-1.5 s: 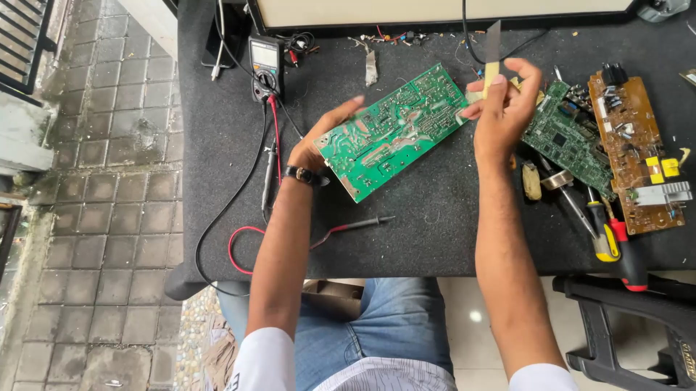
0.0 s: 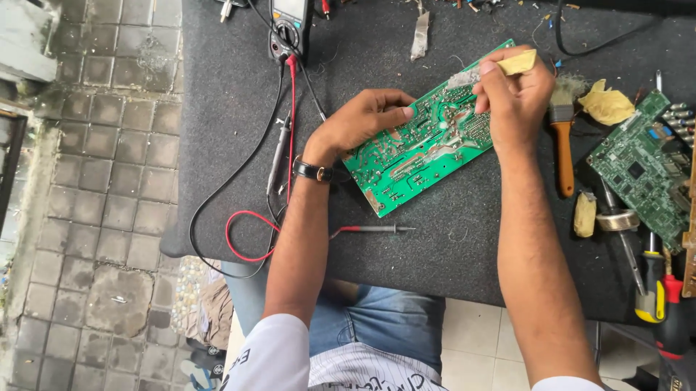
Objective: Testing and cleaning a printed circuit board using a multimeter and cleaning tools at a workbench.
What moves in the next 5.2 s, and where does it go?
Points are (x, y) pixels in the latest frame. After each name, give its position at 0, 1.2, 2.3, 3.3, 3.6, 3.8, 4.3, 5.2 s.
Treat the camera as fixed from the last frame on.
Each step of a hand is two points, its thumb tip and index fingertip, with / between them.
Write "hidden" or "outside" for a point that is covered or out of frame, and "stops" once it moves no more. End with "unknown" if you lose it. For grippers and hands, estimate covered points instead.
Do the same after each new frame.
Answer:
blade with yellow taped handle: (495, 68) (476, 92) stops
multimeter probe with black lead: (280, 155) (275, 153) (60, 330) (384, 325) (356, 336) (358, 339) (345, 308) (351, 250)
multimeter probe with red lead: (375, 229) (364, 231) (570, 316) (394, 312) (367, 317) (366, 316) (404, 314) (436, 230)
left hand: (414, 114)/(422, 117) (270, 181)/(261, 157) outside/(28, 377) (342, 305)/(356, 304) (364, 290)/(366, 280) (363, 289)/(363, 280) (369, 281)/(367, 274) (380, 235)/(381, 226)
right hand: (486, 66)/(484, 68) (376, 253)/(370, 227) (559, 319)/(576, 304) (367, 314)/(388, 307) (344, 320)/(359, 319) (349, 320)/(360, 314) (386, 335)/(398, 302) (421, 223)/(417, 216)

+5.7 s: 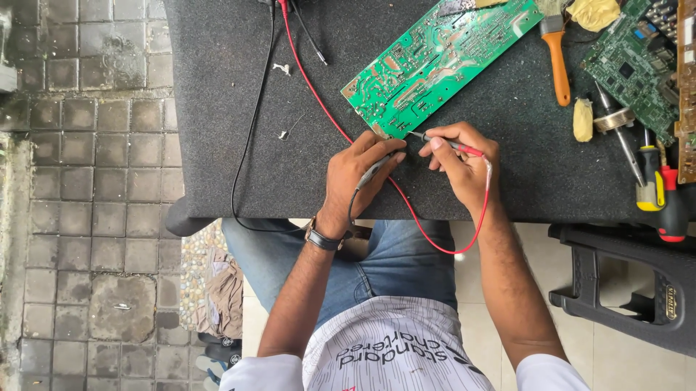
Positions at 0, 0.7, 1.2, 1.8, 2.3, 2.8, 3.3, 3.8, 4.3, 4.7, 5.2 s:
multimeter probe with black lead: (375, 167) (374, 168) (373, 169) (372, 171) (372, 171) (372, 164) (398, 151) stops
multimeter probe with red lead: (448, 144) (449, 145) (449, 144) (450, 143) (448, 143) (470, 134) (473, 131) (469, 131) stops
left hand: (403, 154)/(407, 144) (403, 156)/(405, 138) (402, 157)/(404, 137) (401, 158)/(405, 139) (403, 157)/(406, 139) (397, 149)/(403, 131) (422, 138)/(425, 120) stops
right hand: (434, 139)/(428, 135) (437, 140)/(429, 135) (436, 139)/(429, 136) (436, 138)/(430, 136) (436, 138)/(430, 136) (463, 126)/(454, 122) (463, 123)/(461, 120) (460, 124)/(456, 122) stops

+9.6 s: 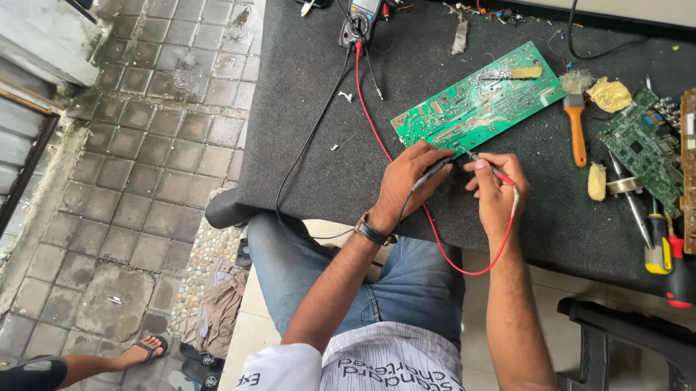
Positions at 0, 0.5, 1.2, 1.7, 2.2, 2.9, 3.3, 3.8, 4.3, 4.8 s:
multimeter probe with red lead: (489, 168) (492, 169) (491, 170) (495, 167) (495, 167) (493, 167) (493, 168) (505, 162) (501, 151) (506, 137)
left hand: (451, 167)/(454, 152) (449, 169)/(455, 152) (450, 169)/(454, 153) (450, 168)/(455, 152) (451, 167)/(455, 152) (450, 168)/(455, 152) (451, 168)/(455, 152) (443, 158)/(446, 143) stops
right hand: (482, 162)/(481, 158) (484, 163)/(481, 160) (484, 162)/(481, 159) (489, 161)/(486, 158) (489, 161)/(486, 159) (488, 162)/(485, 159) (488, 162)/(486, 160) (501, 158)/(498, 152) (491, 145)/(490, 140) (497, 130)/(493, 133)

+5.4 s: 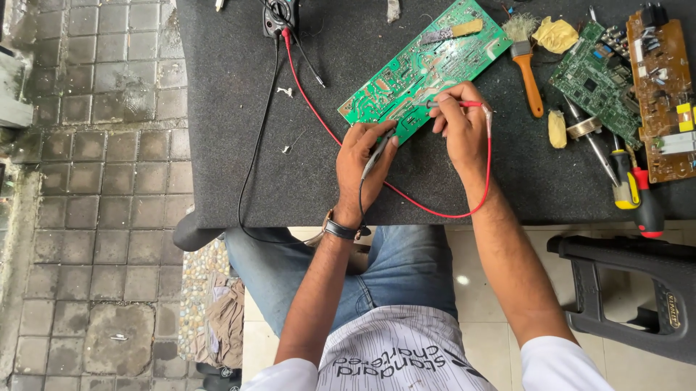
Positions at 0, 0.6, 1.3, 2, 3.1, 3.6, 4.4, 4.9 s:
multimeter probe with black lead: (375, 155) (379, 134) (388, 129) (384, 131) (384, 129) (383, 129) (378, 132) (377, 133)
left hand: (396, 137)/(394, 121) (401, 123)/(399, 110) (409, 120)/(408, 107) (406, 119)/(406, 110) (403, 120)/(402, 109) (403, 121)/(402, 110) (402, 117)/(401, 108) (400, 120)/(398, 114)

